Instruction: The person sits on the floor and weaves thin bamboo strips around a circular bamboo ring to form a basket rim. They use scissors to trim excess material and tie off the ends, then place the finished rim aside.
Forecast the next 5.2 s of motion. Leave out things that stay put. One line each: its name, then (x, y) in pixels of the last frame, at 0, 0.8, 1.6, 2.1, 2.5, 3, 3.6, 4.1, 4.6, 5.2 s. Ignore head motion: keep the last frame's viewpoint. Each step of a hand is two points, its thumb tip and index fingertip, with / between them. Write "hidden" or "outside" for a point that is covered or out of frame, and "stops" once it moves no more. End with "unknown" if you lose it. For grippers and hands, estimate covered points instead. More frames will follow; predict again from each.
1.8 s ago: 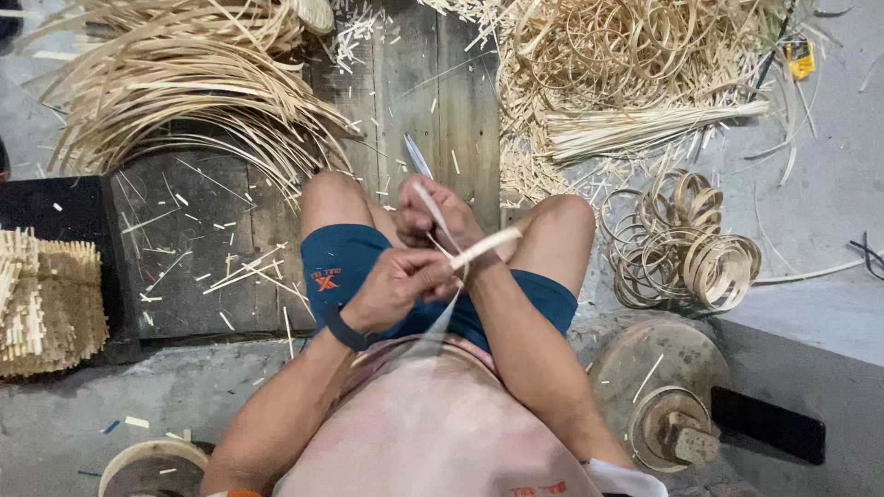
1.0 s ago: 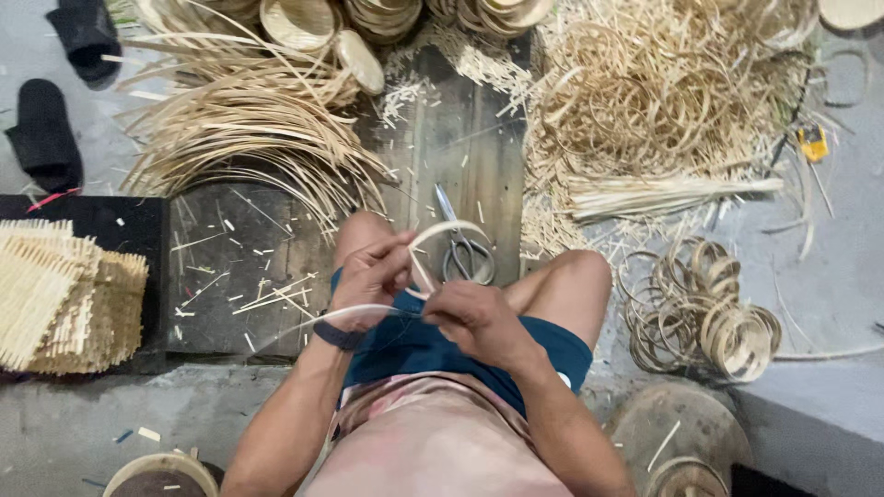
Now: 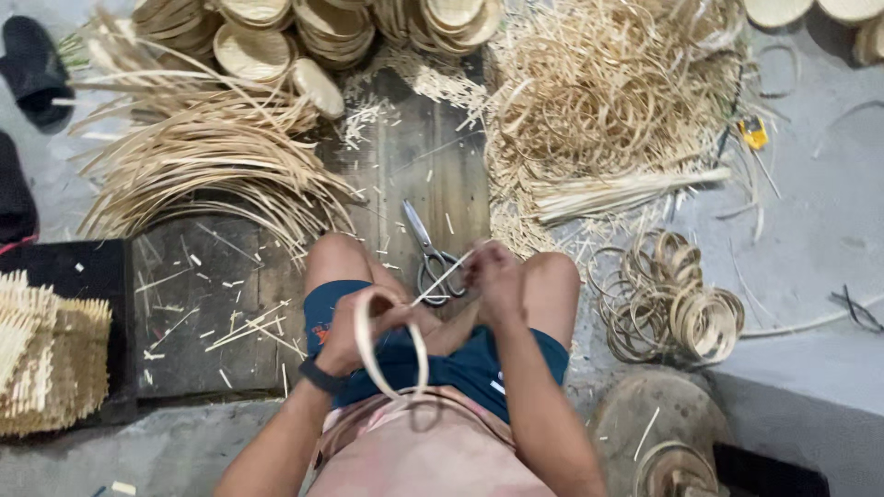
bamboo strip ring: (391, 345) (410, 342) (408, 282) (417, 305) (418, 308) (386, 230) (374, 237) (342, 197) (332, 179) (422, 314)
thin bamboo binding strip: (442, 279) (417, 267) (402, 248) (384, 251) (374, 257) (333, 270) (378, 270) (413, 306) (404, 314) (436, 355)
left hand: (407, 313)/(401, 308) (402, 303)/(401, 306) (409, 277)/(414, 275) (416, 265)/(423, 277) (417, 266)/(418, 273) (373, 251)/(370, 236) (354, 247)/(354, 238) (368, 255)/(371, 248) (366, 221)/(364, 206) (392, 227)/(404, 261)
right hand: (477, 247)/(472, 249) (441, 266)/(431, 267) (426, 275)/(423, 273) (430, 268)/(429, 263) (427, 283)/(427, 278) (378, 234)/(378, 253) (377, 276)/(401, 284) (420, 251)/(426, 269) (424, 234)/(417, 241) (406, 281)/(404, 270)

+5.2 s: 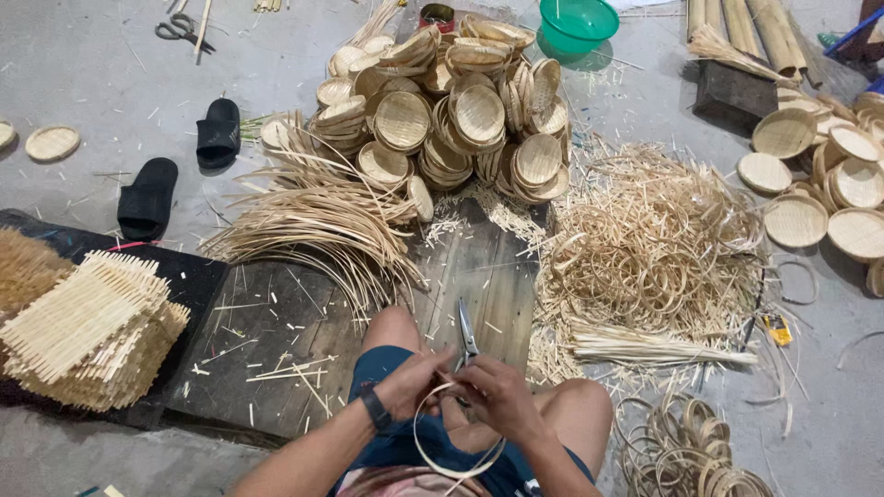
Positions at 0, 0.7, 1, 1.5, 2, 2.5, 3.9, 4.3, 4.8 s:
bamboo strip ring: (459, 429) (453, 421) (468, 411) (477, 408) (470, 413) hidden hidden hidden hidden
bamboo strip ring: hidden hidden hidden hidden hidden hidden (384, 401) (436, 412) (420, 419)
thin bamboo binding strip: (463, 476) (506, 490) (500, 494) (482, 479) (493, 490) outside outside (486, 443) (456, 415)
left hand: (450, 348)/(452, 380) (436, 334)/(446, 374) (454, 354)/(446, 373) (455, 352)/(449, 375) (450, 363)/(448, 376) (365, 328)/(366, 329) (336, 344)/(350, 341) (323, 324)/(335, 333) (339, 339)/(350, 346)
right hand: (456, 388)/(458, 376) (474, 373)/(470, 377) (518, 384)/(495, 400) (529, 380)/(512, 398) (512, 400)/(500, 407) (502, 430)/(489, 436) (491, 433)/(488, 438) (534, 375)/(513, 371) (457, 378)/(461, 396)

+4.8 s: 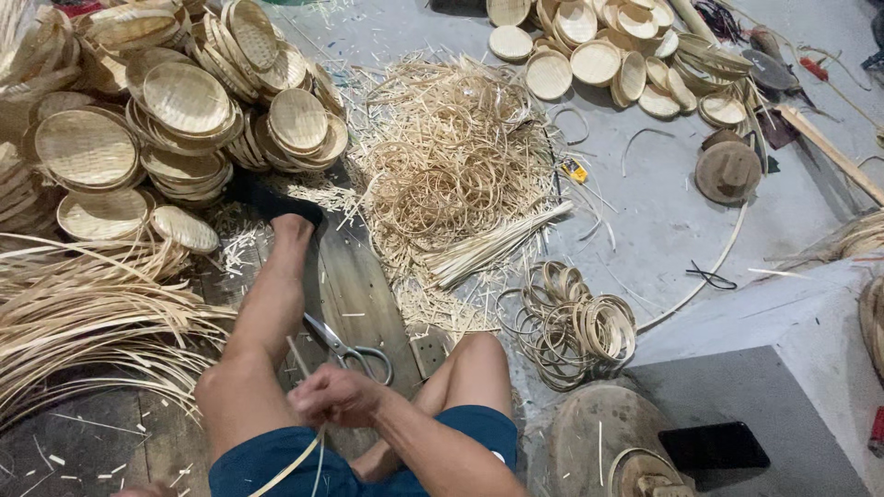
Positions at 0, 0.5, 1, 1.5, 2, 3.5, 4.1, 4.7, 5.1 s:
bamboo strip ring: (290, 467) (281, 471) (224, 488) outside (250, 489) (259, 426) (263, 425) (267, 425) (268, 420)
thin bamboo binding strip: (320, 442) (310, 449) (263, 487) outside outside (289, 431) (299, 442) (281, 478) (276, 456)
left hand: (137, 453)/(160, 449) (160, 451)/(180, 448) (196, 463)/(203, 463) (222, 488)/outside (248, 459)/(255, 481) (257, 451)/(273, 455) (262, 458)/(277, 461) (263, 458)/(274, 449) (268, 454)/(274, 460)
right hand: (300, 406)/(317, 419) (265, 410)/(277, 405) (284, 470)/(248, 474) (278, 491)/(234, 486) (294, 463)/(251, 466) (302, 414)/(298, 423) (323, 431)/(321, 434) (282, 427)/(285, 411) (283, 462)/(286, 459)

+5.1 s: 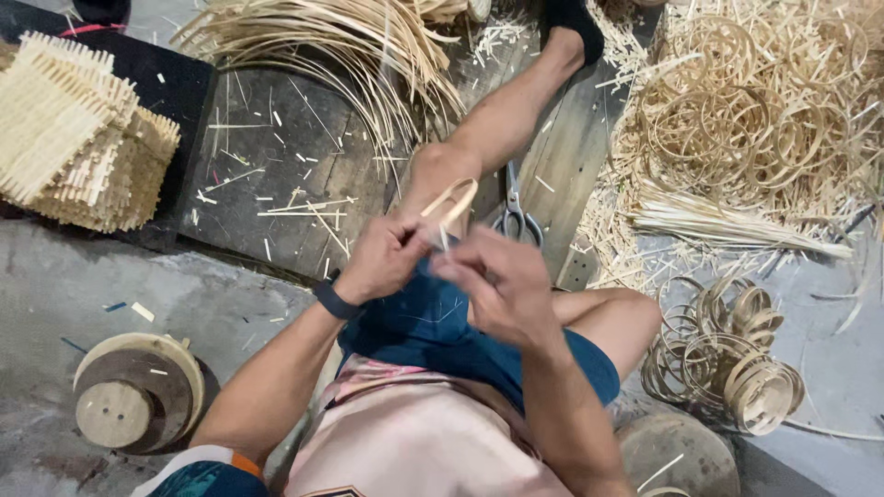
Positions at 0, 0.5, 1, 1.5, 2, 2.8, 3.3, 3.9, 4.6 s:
bamboo strip ring: (449, 204) (502, 253) (448, 218) (450, 242) (458, 250) (517, 250) (474, 186) (506, 172) (491, 174)
thin bamboo binding strip: (442, 246) (480, 207) (445, 225) (468, 192) (479, 194) (516, 190) (453, 249) (478, 162) (484, 224)
left hand: (432, 234)/(432, 240) (466, 270)/(474, 279) (456, 265)/(454, 261) (450, 247)/(453, 235) (454, 251)/(456, 246) (474, 265)/(486, 265) (458, 225)/(460, 221) (485, 199)/(493, 202) (461, 137)/(462, 153)
right hand: (452, 264)/(454, 262) (444, 190)/(433, 209) (461, 251)/(466, 241) (469, 225)/(476, 221) (471, 226)/(479, 226) (469, 211)/(465, 218) (473, 254)/(467, 245) (493, 201)/(487, 196) (568, 269)/(553, 251)

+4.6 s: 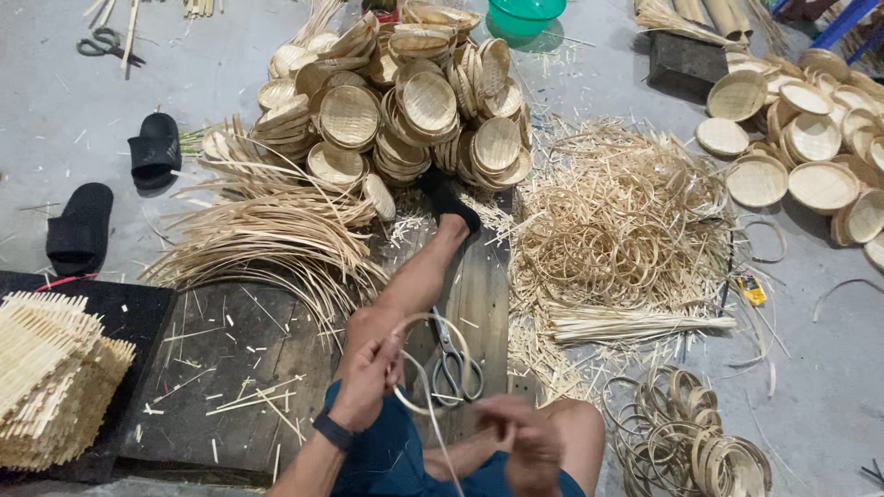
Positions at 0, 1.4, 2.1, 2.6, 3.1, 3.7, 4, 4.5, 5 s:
bamboo strip ring: (428, 363) (415, 393) (426, 420) (431, 439) (405, 345) (392, 357) (391, 353) (393, 328) (403, 335)
thin bamboo binding strip: (432, 407) (451, 410) (416, 402) (421, 432) (438, 372) (377, 391) (386, 397) (430, 378) (443, 409)
left hand: (399, 340)/(402, 352) (433, 379)/(436, 381) (439, 375)/(432, 385) (439, 383)/(420, 399) (392, 336)/(382, 332) (364, 383)/(371, 363) (372, 375)/(375, 359) (406, 384)/(420, 368) (373, 337)/(384, 326)
right hand: (492, 412)/(477, 401) (445, 395)/(440, 386) (449, 385)/(453, 379) (445, 398)/(448, 389) (453, 356)/(441, 349) (376, 413)/(386, 429) (389, 418)/(402, 433) (453, 385)/(459, 416) (508, 351)/(500, 353)

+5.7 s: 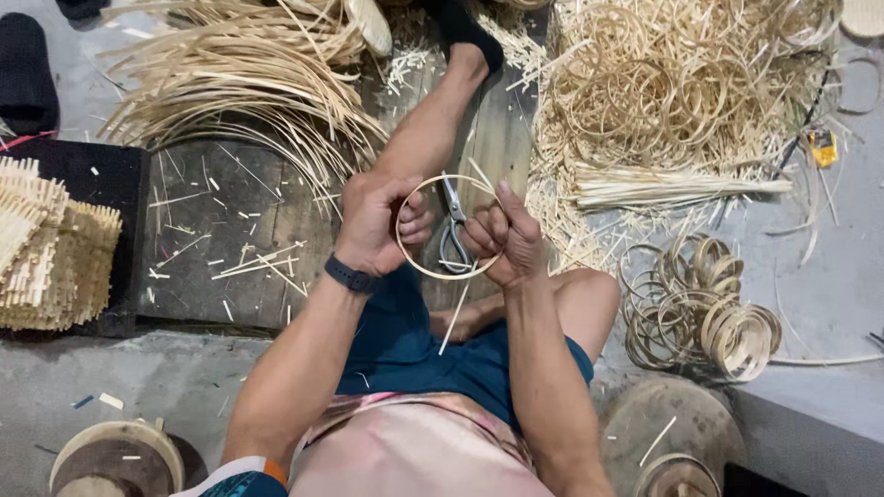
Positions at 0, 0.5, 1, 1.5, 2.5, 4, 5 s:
bamboo strip ring: hidden hidden hidden (264, 191) (337, 247) (369, 269) (379, 208)
thin bamboo binding strip: (459, 304) (488, 194) (529, 258) (512, 306) (502, 256) (431, 295) (501, 214)
left hand: (415, 175)/(406, 201) (413, 182)/(414, 199) (322, 178)/(316, 182) (315, 183)/(285, 196) (212, 213)/(210, 192) (386, 258)/(381, 269) (334, 207)/(348, 217)
right hand: (507, 183)/(508, 234) (502, 205)/(484, 221) (503, 246)/(498, 245) (489, 283)/(483, 286) (498, 232)/(490, 233) (402, 266)/(391, 254) (503, 211)/(475, 206)

